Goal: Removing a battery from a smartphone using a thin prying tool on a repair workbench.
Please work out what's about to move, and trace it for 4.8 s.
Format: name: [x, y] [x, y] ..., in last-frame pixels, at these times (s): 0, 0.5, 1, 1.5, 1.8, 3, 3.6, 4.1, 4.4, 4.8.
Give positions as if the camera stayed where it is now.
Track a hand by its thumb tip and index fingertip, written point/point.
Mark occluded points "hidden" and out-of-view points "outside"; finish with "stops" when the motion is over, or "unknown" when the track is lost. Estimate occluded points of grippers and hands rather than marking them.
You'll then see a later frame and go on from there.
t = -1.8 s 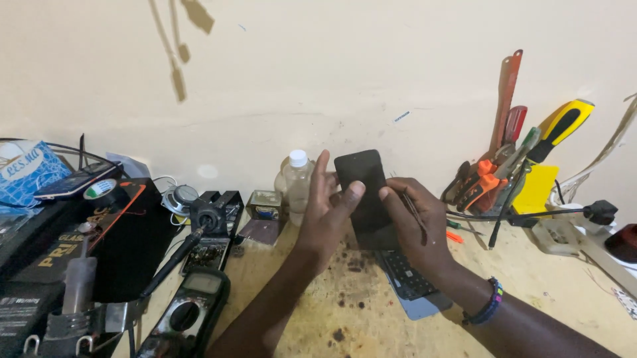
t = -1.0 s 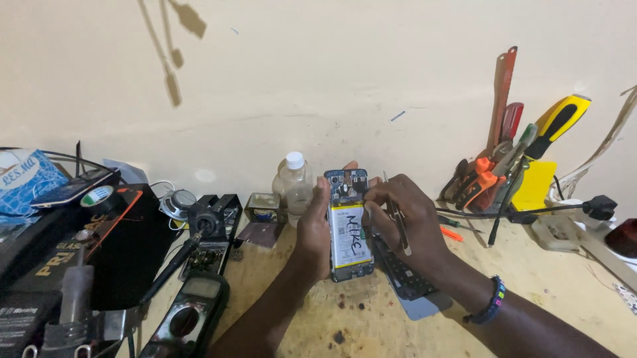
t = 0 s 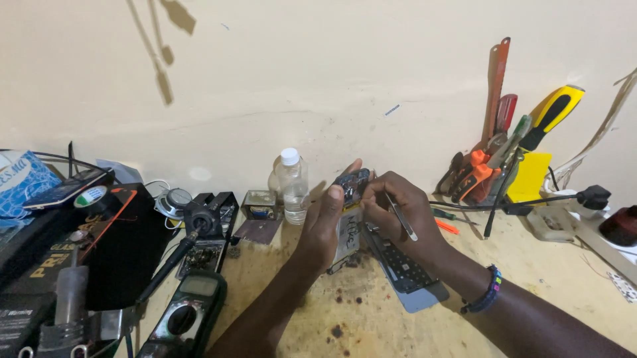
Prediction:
thin metal tweezers: [398, 212] [399, 213] [399, 211] [394, 217] [389, 220] [384, 219] [380, 236] [389, 224] stops
left hand: [335, 186]/[355, 156] [336, 187]/[357, 157] [340, 187]/[359, 158] [313, 177]/[350, 162] [329, 178]/[356, 161] [321, 177]/[354, 160] [315, 179]/[350, 166] [334, 183]/[356, 161] [336, 184]/[358, 161] [345, 187]/[361, 162]
right hand: [361, 202]/[362, 201] [361, 199]/[360, 197] [361, 204]/[360, 204] [360, 199]/[357, 196] [356, 203]/[356, 198] [354, 205]/[354, 193] [353, 213]/[347, 207] [349, 210]/[350, 203] [352, 208]/[350, 203] [355, 206]/[354, 207]

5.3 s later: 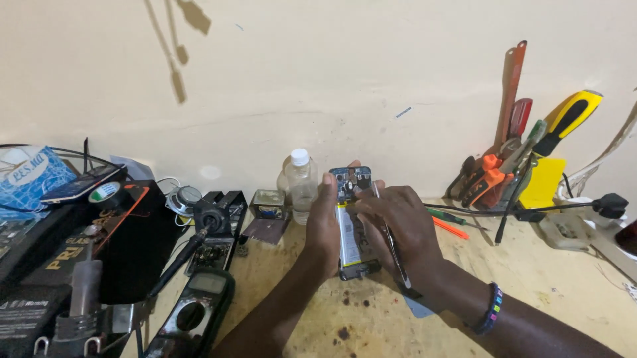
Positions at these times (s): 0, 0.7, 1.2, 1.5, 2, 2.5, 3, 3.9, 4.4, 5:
opened smartphone with exposed battery: [352, 223] [353, 222] [353, 222] [352, 222] [353, 224] [345, 216] [337, 215] [345, 215] [346, 221] [343, 212]
thin metal tweezers: [390, 239] [378, 263] [382, 270] [382, 270] [380, 270] [363, 250] [361, 248] [368, 232] [364, 240] [387, 236]
left hand: [324, 177]/[361, 165] [324, 179]/[371, 161] [324, 179]/[373, 161] [324, 179]/[373, 161] [323, 179]/[374, 163] [306, 174]/[355, 156] [303, 174]/[338, 154] [315, 173]/[350, 154] [320, 172]/[355, 161] [305, 169]/[347, 161]
right hand: [364, 215]/[357, 206] [357, 246]/[357, 235] [351, 241]/[356, 240] [351, 241]/[358, 239] [351, 241]/[356, 239] [335, 234]/[331, 222] [340, 233]/[328, 221] [332, 272]/[343, 209] [345, 225]/[329, 210] [368, 216]/[357, 208]

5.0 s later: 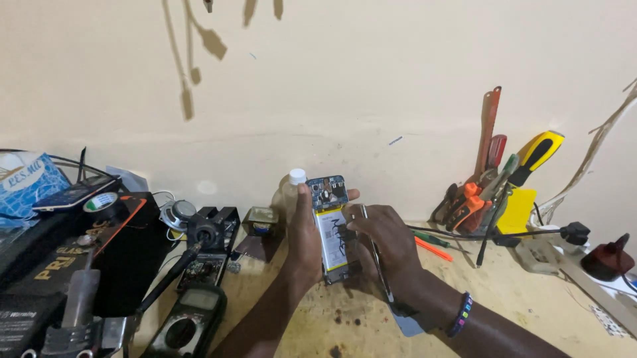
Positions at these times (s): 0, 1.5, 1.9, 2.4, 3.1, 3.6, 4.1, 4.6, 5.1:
opened smartphone with exposed battery: [334, 230] [339, 236] [338, 236] [337, 230] [337, 233] [335, 233] [331, 230] [340, 220] [348, 221]
thin metal tweezers: [376, 254] [367, 252] [360, 256] [376, 252] [368, 251] [364, 255] [374, 259] [378, 258] [383, 253]
left hand: [299, 187]/[339, 182] [314, 193]/[357, 195] [314, 194]/[354, 198] [305, 191]/[346, 188] [310, 194]/[358, 196] [308, 191]/[360, 200] [304, 185]/[346, 196] [329, 193]/[322, 192] [334, 193]/[338, 199]
right hand: [358, 234]/[348, 227] [355, 240]/[344, 226] [345, 249]/[334, 227] [354, 238]/[347, 218] [353, 241]/[344, 222] [343, 247]/[340, 222] [349, 247]/[346, 221] [353, 235]/[352, 220] [361, 233]/[358, 217]

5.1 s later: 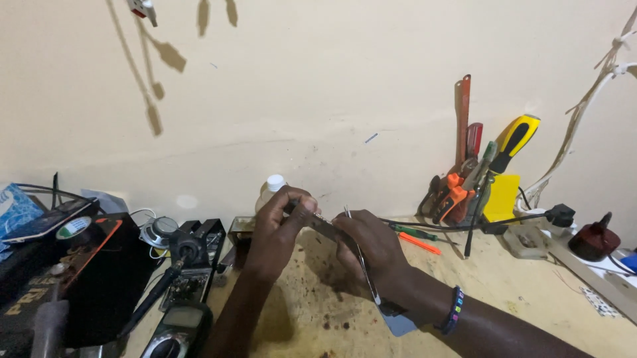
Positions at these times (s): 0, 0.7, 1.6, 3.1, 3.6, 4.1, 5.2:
opened smartphone with exposed battery: [325, 228] [330, 225] [328, 229] [329, 263] [332, 274] [306, 297] [329, 267]
thin metal tweezers: [362, 258] [369, 244] [372, 238] [372, 216] [384, 204] [377, 209] [413, 184]
left hand: [310, 201]/[316, 206] [333, 255]/[310, 240] [330, 239]/[311, 223] [326, 222]/[318, 227] [319, 249]/[313, 238] [262, 279]/[293, 230] [323, 241]/[320, 222]
right hand: [339, 239]/[335, 224] [339, 250]/[341, 220] [332, 245]/[335, 223] [337, 239]/[335, 232] [350, 215]/[351, 208] [344, 225]/[345, 218] [374, 188]/[382, 187]

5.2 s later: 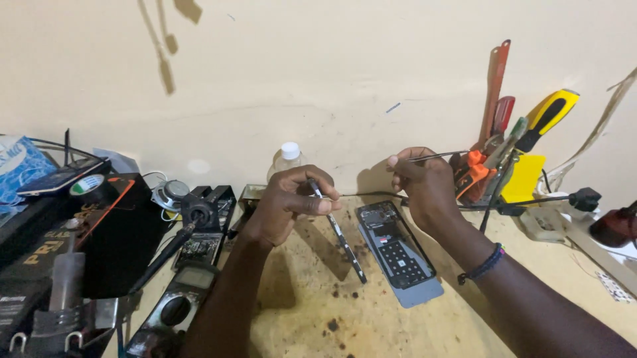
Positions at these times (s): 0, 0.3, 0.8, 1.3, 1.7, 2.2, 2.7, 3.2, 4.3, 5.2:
opened smartphone with exposed battery: [339, 235] [338, 227] stops
thin metal tweezers: [431, 156] [432, 156] [387, 181] [382, 185] stops
left hand: [335, 209]/[332, 189] [335, 200]/[326, 189] [336, 181]/[329, 184] stops
right hand: [389, 159]/[397, 158] [391, 158]/[399, 157] [354, 194]/[358, 190] [351, 199]/[352, 195] stops

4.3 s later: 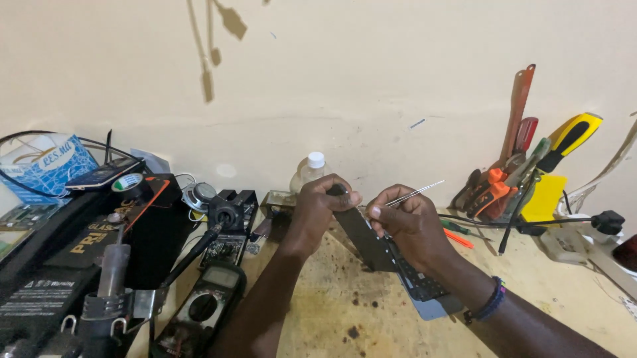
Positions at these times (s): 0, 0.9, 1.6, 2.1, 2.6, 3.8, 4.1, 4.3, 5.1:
opened smartphone with exposed battery: [361, 232] [361, 231] [360, 231] [360, 232] [359, 232] [359, 232] [359, 232] [359, 232] [366, 217]
thin metal tweezers: [404, 197] [405, 196] [405, 196] [404, 196] [404, 195] [404, 196] [404, 195] [404, 196] [408, 213]
right hand: [373, 210]/[376, 206] [372, 209]/[375, 206] [372, 209]/[375, 205] [371, 208]/[375, 204] [371, 210]/[374, 206] [370, 210]/[375, 206] [371, 210]/[374, 206] [370, 211]/[374, 206] [372, 209]/[359, 191]

